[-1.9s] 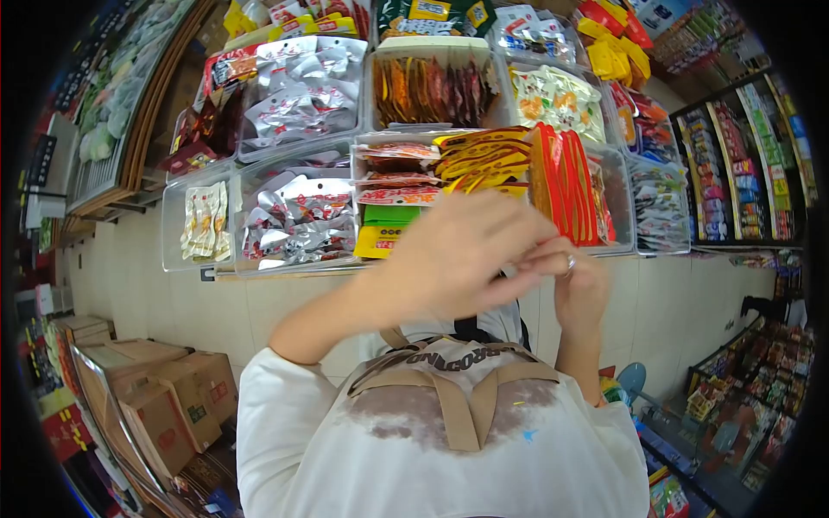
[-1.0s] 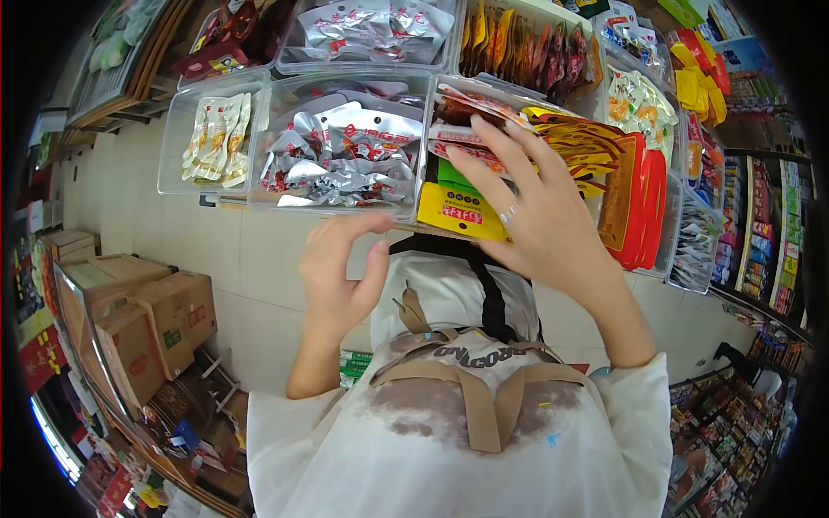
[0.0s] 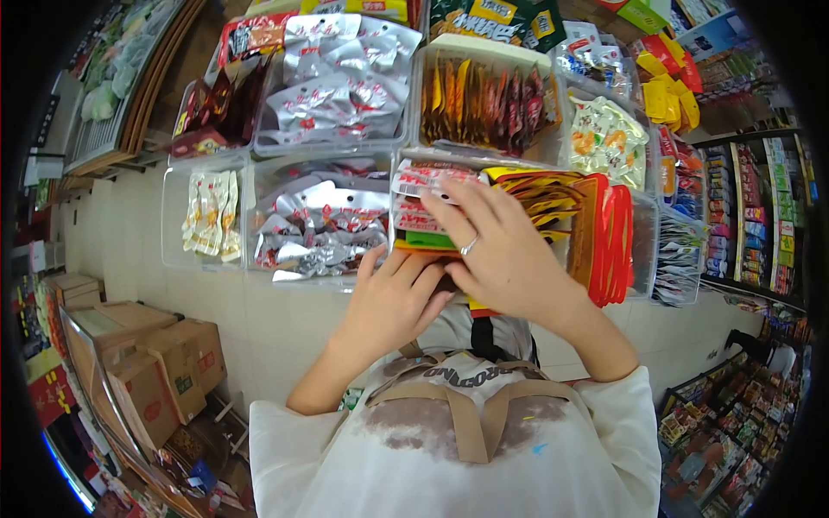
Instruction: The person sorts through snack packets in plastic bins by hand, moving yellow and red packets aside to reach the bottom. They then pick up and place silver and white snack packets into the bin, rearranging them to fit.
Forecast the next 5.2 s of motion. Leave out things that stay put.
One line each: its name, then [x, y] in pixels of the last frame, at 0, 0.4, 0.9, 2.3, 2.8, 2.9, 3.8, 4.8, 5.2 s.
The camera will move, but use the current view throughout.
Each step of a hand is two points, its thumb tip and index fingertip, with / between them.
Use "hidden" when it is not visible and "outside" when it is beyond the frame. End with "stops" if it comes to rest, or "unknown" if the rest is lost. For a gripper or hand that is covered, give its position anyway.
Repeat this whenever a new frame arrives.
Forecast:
yellow and green snack packets: [425, 242] [440, 254] [440, 254] [424, 261] [421, 268] stops
narrow silver snack packet: hidden hidden hidden hidden hidden hidden [274, 235] [186, 201] [194, 208]
bunch of narrow silver snack packets: [317, 253] [317, 253] [317, 253] [317, 253] [317, 253] [317, 253] [317, 253] [317, 253] [300, 251]
left hand: [441, 296]/[443, 267] [432, 293]/[437, 279] [428, 304]/[432, 277] [289, 308]/[295, 304] [255, 301]/[261, 294] [257, 299]/[262, 292] [270, 262]/[276, 253] [187, 229]/[184, 196] [198, 237]/[196, 198]
right hand: [459, 259]/[438, 195] [589, 290]/[580, 224] [612, 70]/[607, 59] [429, 322]/[422, 315] [428, 320]/[412, 282] [429, 334]/[408, 293] [429, 298]/[411, 288] [312, 271]/[306, 233] [292, 277]/[305, 236]

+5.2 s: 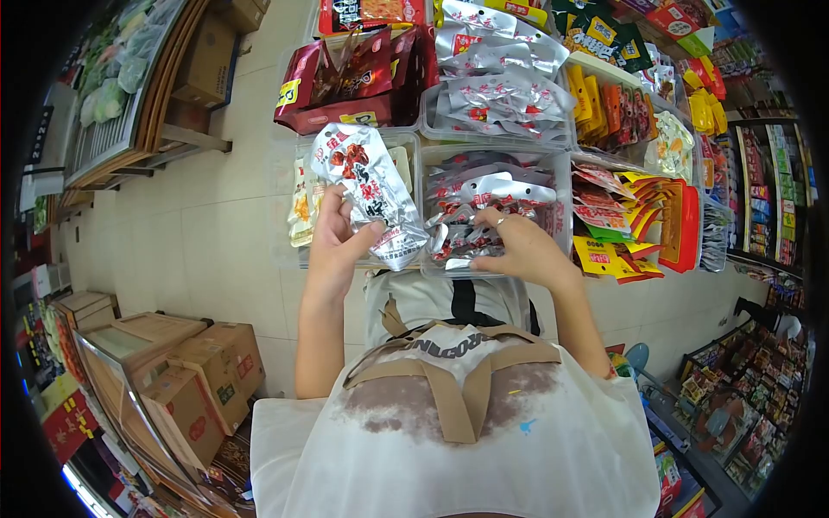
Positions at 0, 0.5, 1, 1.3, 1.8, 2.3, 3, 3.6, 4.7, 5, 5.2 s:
narrow silver snack packet: [369, 192] [388, 197] [370, 183] [371, 177] [366, 176] [292, 186] [324, 202] [296, 181] hidden hidden hidden
bunch of narrow silver snack packets: [464, 238] [458, 238] [448, 237] [443, 239] [441, 239] [476, 247] [532, 196] [394, 185] [338, 199] stops
stack of silver and red snack pouches: [508, 190] [508, 190] [508, 190] [508, 190] [508, 190] [508, 190] [508, 190] [508, 190] [508, 190] [508, 190] [496, 211]
left hand: [381, 227]/[361, 180] [406, 226]/[391, 184] [388, 211]/[373, 171] [390, 204]/[371, 163] [382, 200]/[366, 162] [309, 205]/[289, 174] [312, 214]/[288, 184] [371, 206]/[303, 165] [299, 209]/[296, 187] [349, 203]/[355, 181] [427, 215]/[442, 196]
right hand: [477, 265]/[480, 223] [474, 262]/[479, 219] [472, 257]/[468, 211] [472, 252]/[470, 215] [468, 255]/[459, 215] [495, 249]/[483, 221] [531, 215]/[547, 187] [402, 151]/[393, 148] [503, 185]/[509, 156] [513, 205]/[521, 156] [526, 216]/[525, 175]

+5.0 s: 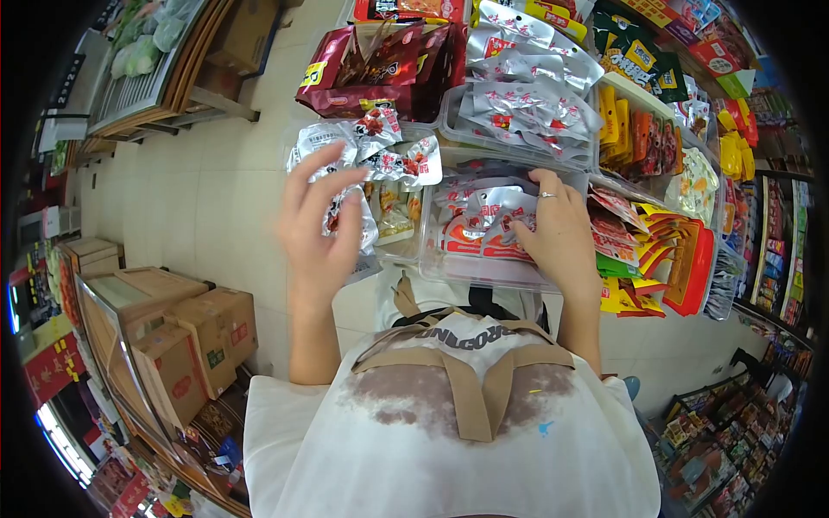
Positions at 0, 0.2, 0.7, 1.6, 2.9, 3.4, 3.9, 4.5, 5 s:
stack of silver and red snack pouches: [464, 216] [464, 216] [467, 228] [476, 230] [322, 34] outside stops
stack of silver and red snack pouches: [501, 216] [505, 223] [517, 240] [526, 245] [684, 144] outside outside stops
left hand: [352, 194]/[360, 173] [427, 217]/[446, 201] [469, 271]/[485, 226] [466, 264]/[487, 223] [246, 72]/[236, 42] outside outside [527, 88]/[533, 78] [523, 127]/[535, 114]
right hand: [522, 219]/[537, 170] [534, 233]/[539, 190] [531, 277]/[528, 234] [534, 263]/[526, 236] [721, 179]/[730, 157] outside [592, 8]/outside [554, 187]/[551, 161] [551, 193]/[542, 167]

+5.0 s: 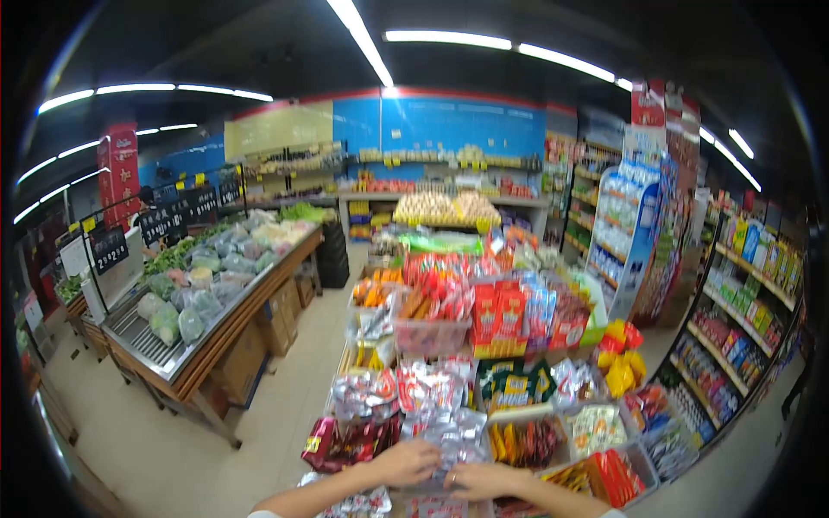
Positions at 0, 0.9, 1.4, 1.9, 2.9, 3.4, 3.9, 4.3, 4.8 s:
few flat silver and red pouches: [438, 509] [438, 509] [438, 509] [430, 517] [418, 512] [402, 438] [407, 426] [410, 429] [426, 454]
left hand: [430, 470]/[436, 462] [425, 476]/[432, 469] [416, 510]/[419, 494] [409, 517]/[404, 507] [387, 506]/[388, 496] [392, 441]/[391, 425] [393, 429]/[391, 421] [396, 425]/[397, 422] [413, 443]/[414, 441]
right hand: [455, 497]/[449, 487] [461, 507]/[453, 491] [461, 515]/[451, 492] outside/[456, 496] outside/[436, 515] [427, 409]/[427, 407] [428, 410]/[436, 392] [441, 404]/[434, 402] [447, 436]/[449, 429]

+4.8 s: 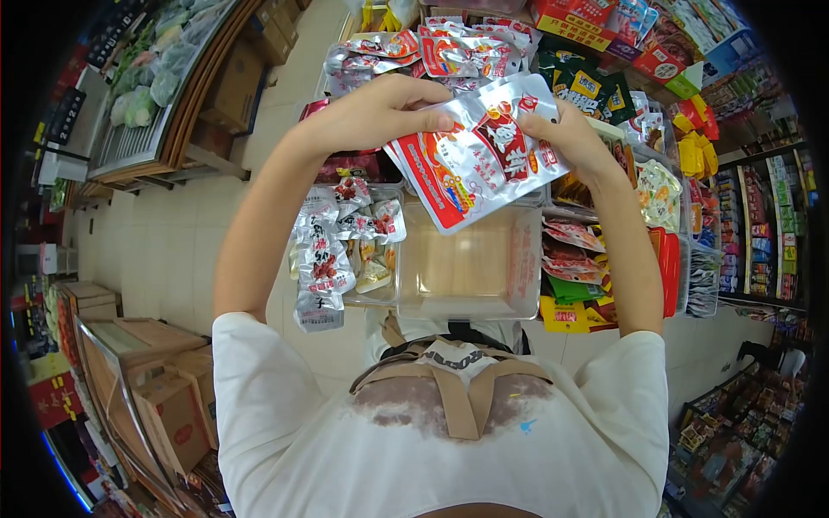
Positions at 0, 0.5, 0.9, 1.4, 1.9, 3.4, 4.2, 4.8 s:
few flat silver and red pouches: [479, 150] [493, 133] [484, 176] [466, 233] [448, 230] [469, 225] stops
silver and red snack pouch: hidden hidden hidden hidden hidden hidden [457, 50] [478, 60]
left hand: [451, 125]/[451, 123] [443, 125]/[439, 89] [438, 179]/[452, 133] [442, 237]/[444, 227] [438, 268]/[443, 257] [460, 262]/[460, 236] stops
right hand: [509, 123]/[507, 114] [535, 115]/[536, 111] [532, 175]/[522, 139] [486, 237]/[482, 227] [477, 232]/[473, 222] [493, 253]/[495, 238] [479, 60]/[485, 33] [507, 53]/[497, 35]

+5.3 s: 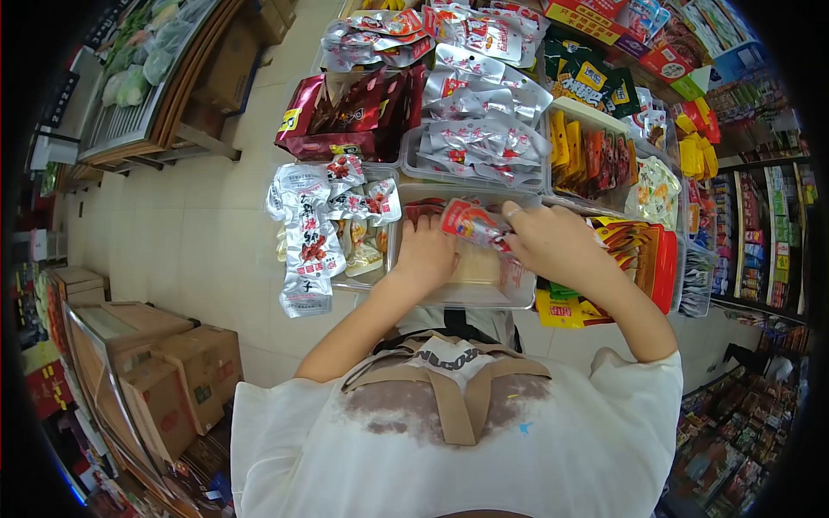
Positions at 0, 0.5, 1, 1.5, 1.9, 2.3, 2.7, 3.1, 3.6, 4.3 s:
few flat silver and red pouches: [438, 208] [452, 206] [456, 204] [473, 212] stops
silver and red snack pouch: [481, 228] [447, 223] [444, 220] [451, 224] stops
silver and red snack pouch: hidden hidden hidden hidden [470, 26] [466, 21] [467, 25] [460, 20] [489, 17] [475, 259]
left hand: [454, 259]/[444, 234] [457, 271]/[444, 252] [453, 265]/[444, 246] [454, 261]/[446, 239] [454, 261]/[447, 239] [453, 254]/[445, 242] [457, 265]/[448, 237] [454, 264]/[446, 239] [471, 255]/[449, 243] [468, 260]/[464, 231]
right hand: [514, 237]/[513, 216] [468, 231]/[467, 218] [474, 232]/[474, 216] [499, 164]/[509, 157] [498, 40]/[503, 22] [492, 49]/[490, 4] [496, 50]/[495, 8] [486, 35]/outside [507, 25]/[518, 6] [521, 281]/[519, 243]

